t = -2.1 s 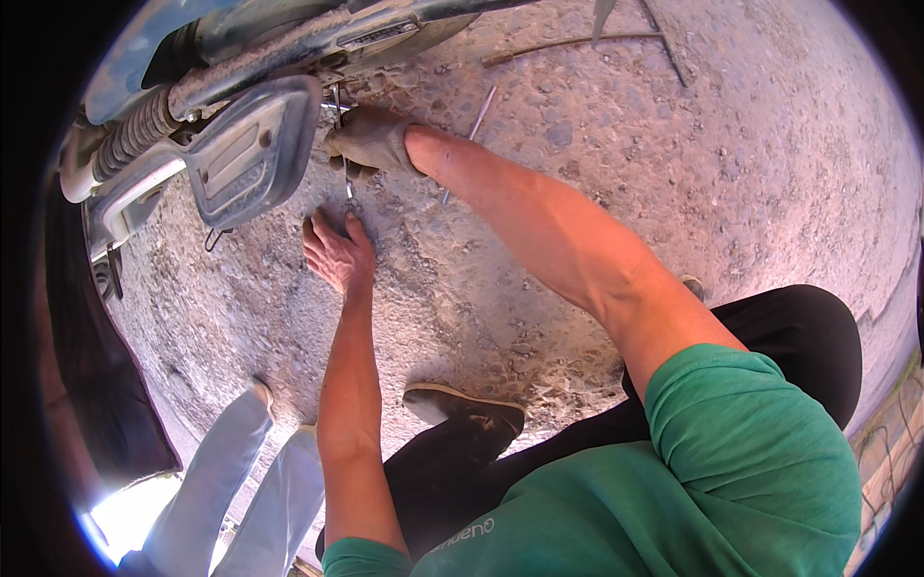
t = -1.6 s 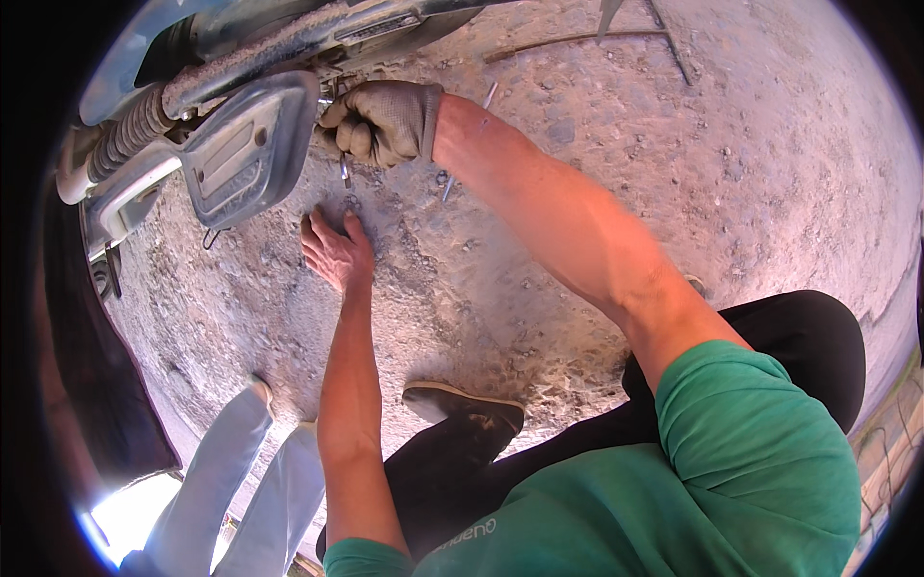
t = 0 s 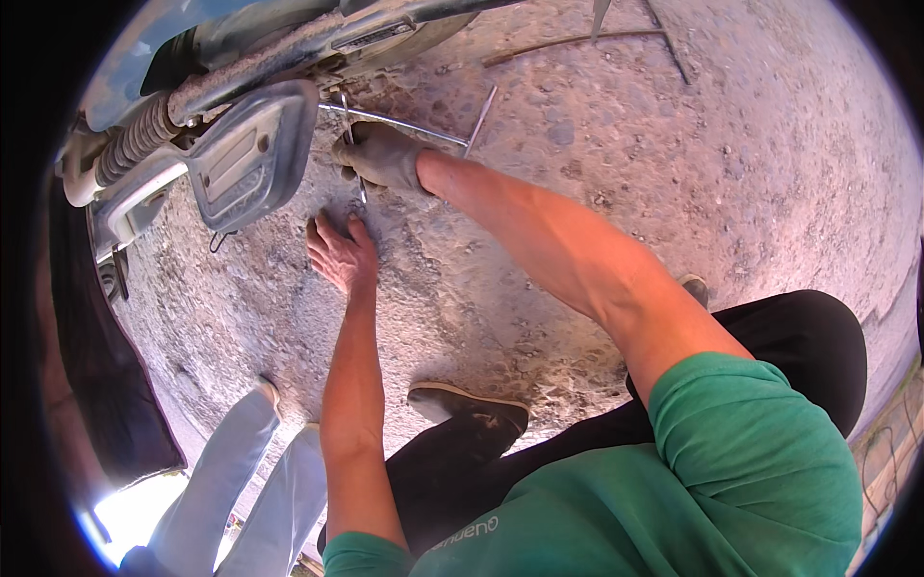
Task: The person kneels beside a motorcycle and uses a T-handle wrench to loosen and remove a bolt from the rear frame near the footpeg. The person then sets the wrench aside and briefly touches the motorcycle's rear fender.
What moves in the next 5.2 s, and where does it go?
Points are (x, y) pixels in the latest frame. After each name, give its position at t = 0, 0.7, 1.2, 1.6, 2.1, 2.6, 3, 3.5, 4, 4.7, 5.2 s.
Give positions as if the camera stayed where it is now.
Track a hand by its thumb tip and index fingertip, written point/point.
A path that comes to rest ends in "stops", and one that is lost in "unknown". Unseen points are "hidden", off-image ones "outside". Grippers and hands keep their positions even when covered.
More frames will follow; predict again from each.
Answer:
silver open-end wrench: (354, 149) (348, 145) (320, 148) (355, 144) (346, 148) (344, 145) (322, 131) (353, 145) stops
right hand: (332, 155)/(342, 167) (328, 146)/(337, 164) (310, 128)/(310, 138) (337, 152)/(340, 164) (328, 153)/(329, 157) (329, 154)/(330, 160) (310, 106)/(309, 117) (337, 152)/(342, 165) (339, 147)/(349, 162) (328, 151)/(334, 170) (331, 149)/(339, 165)

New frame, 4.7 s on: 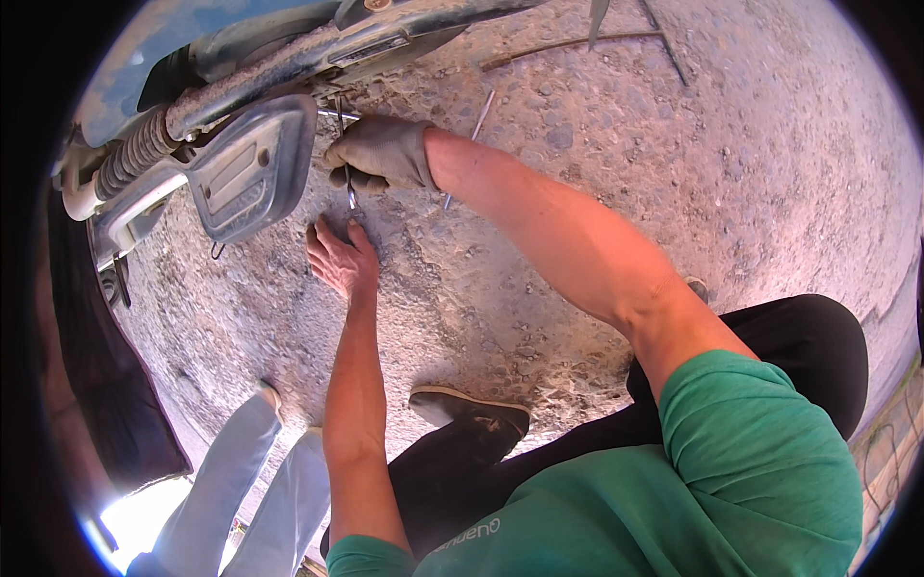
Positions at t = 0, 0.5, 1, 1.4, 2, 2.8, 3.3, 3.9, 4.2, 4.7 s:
silver open-end wrench: (345, 153) (349, 150) (322, 118) (349, 138) (364, 145) (348, 149) (351, 149) (349, 155) (345, 154) (356, 134)
right hand: (326, 158)/(332, 177) (330, 155)/(338, 170) (303, 98)/(303, 109) (328, 118)/(331, 129) (352, 159)/(360, 165) (329, 164)/(336, 171) (341, 163)/(350, 155) (335, 171)/(340, 172) (330, 172)/(338, 180) (334, 114)/(333, 127)

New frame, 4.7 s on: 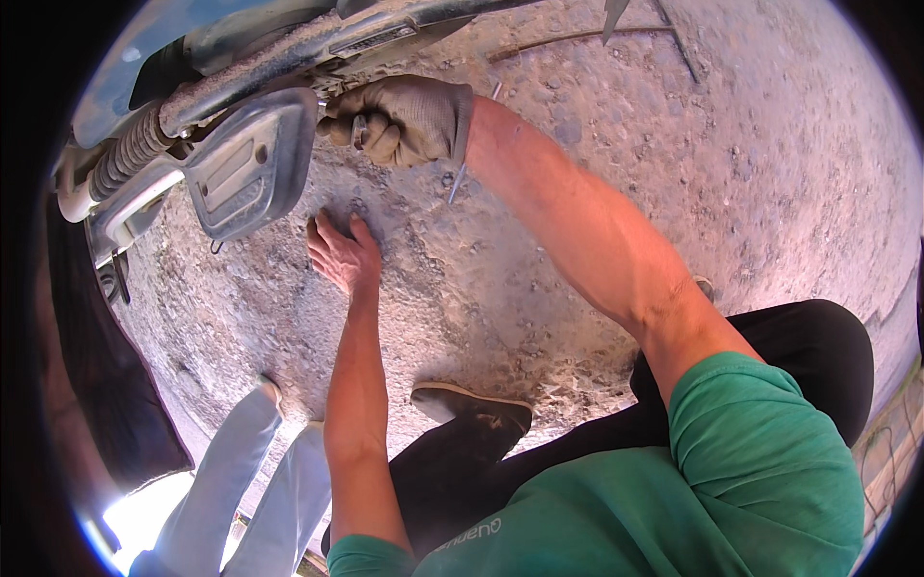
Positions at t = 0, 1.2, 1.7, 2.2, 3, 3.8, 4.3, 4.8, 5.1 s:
silver open-end wrench: (358, 127) (357, 147) (351, 146) (355, 141) (349, 143) (348, 145) (336, 115) (374, 121) (365, 142)
right hand: (335, 107)/(334, 120) (343, 164)/(348, 163) (338, 161)/(343, 162) (339, 161)/(345, 164) (338, 160)/(344, 158) (331, 161)/(338, 165) (325, 91)/(317, 103) (354, 123)/(358, 144) (346, 155)/(362, 168)

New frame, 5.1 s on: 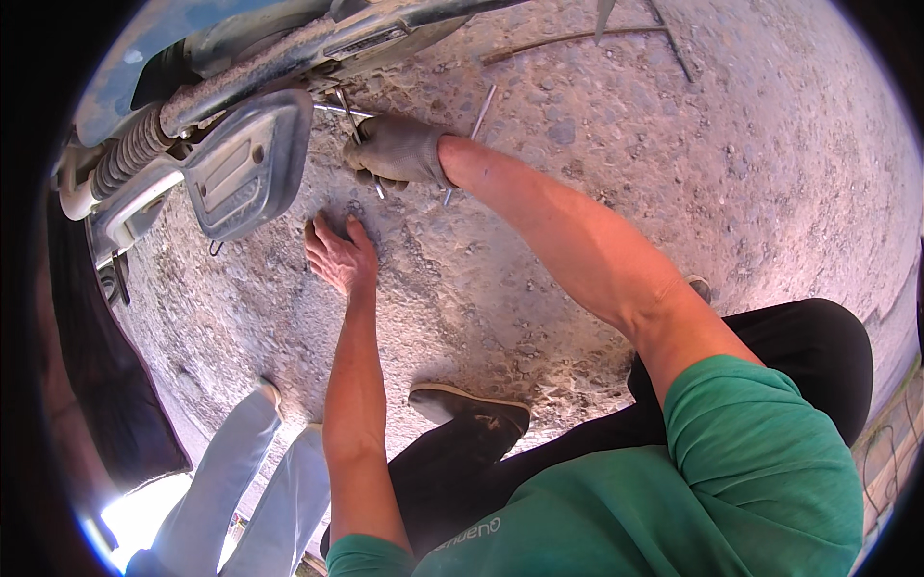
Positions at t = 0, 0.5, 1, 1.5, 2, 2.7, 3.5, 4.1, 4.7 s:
silver open-end wrench: (361, 144) (355, 146) (348, 146) (340, 118) (358, 139) (356, 143) (347, 147) (347, 148) (341, 90)
right hand: (343, 157)/(359, 170) (335, 152)/(352, 167) (330, 157)/(345, 170) (322, 103)/(314, 115) (345, 155)/(353, 169) (344, 155)/(348, 167) (334, 166)/(340, 171) (335, 167)/(337, 167) (323, 75)/(320, 81)

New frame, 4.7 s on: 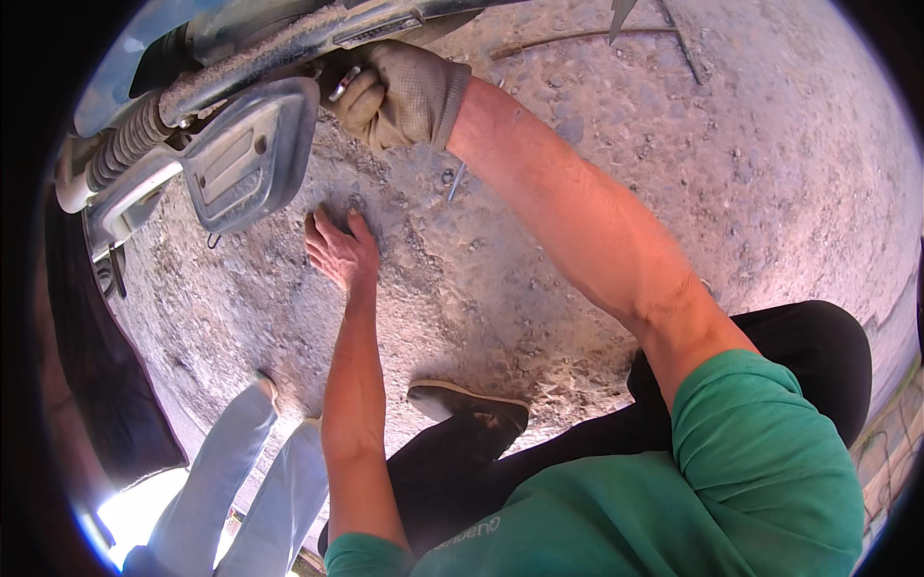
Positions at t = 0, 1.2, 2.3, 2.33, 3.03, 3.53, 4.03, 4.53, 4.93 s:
silver open-end wrench: (346, 81) (353, 140) (357, 136) (358, 136) (353, 139) (354, 140) (343, 97) (357, 138) (353, 141)
right hand: (328, 65)/(326, 71) (345, 161)/(348, 156) (340, 158)/(346, 162) (341, 157)/(346, 160) (345, 161)/(348, 156) (346, 162)/(346, 156) (324, 80)/(316, 94) (346, 156)/(347, 169) (344, 163)/(344, 161)

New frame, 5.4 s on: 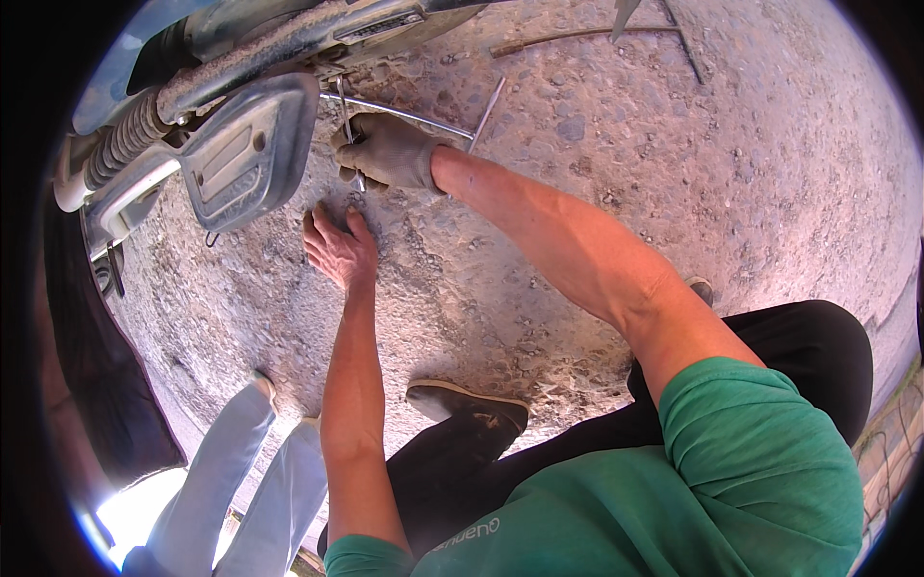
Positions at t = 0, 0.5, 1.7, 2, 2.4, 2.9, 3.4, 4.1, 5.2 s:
silver open-end wrench: (349, 136) (352, 111) (412, 257) (412, 257) (412, 257) (412, 257) (412, 257) hidden (358, 134)
right hand: (337, 157)/(340, 156) (327, 97)/(326, 109) (333, 66)/(334, 89) (327, 73)/(327, 92) (324, 73)/(322, 85) (334, 74)/(331, 66) (335, 66)/(332, 89) (405, 253)/(408, 245) (340, 131)/(353, 122)

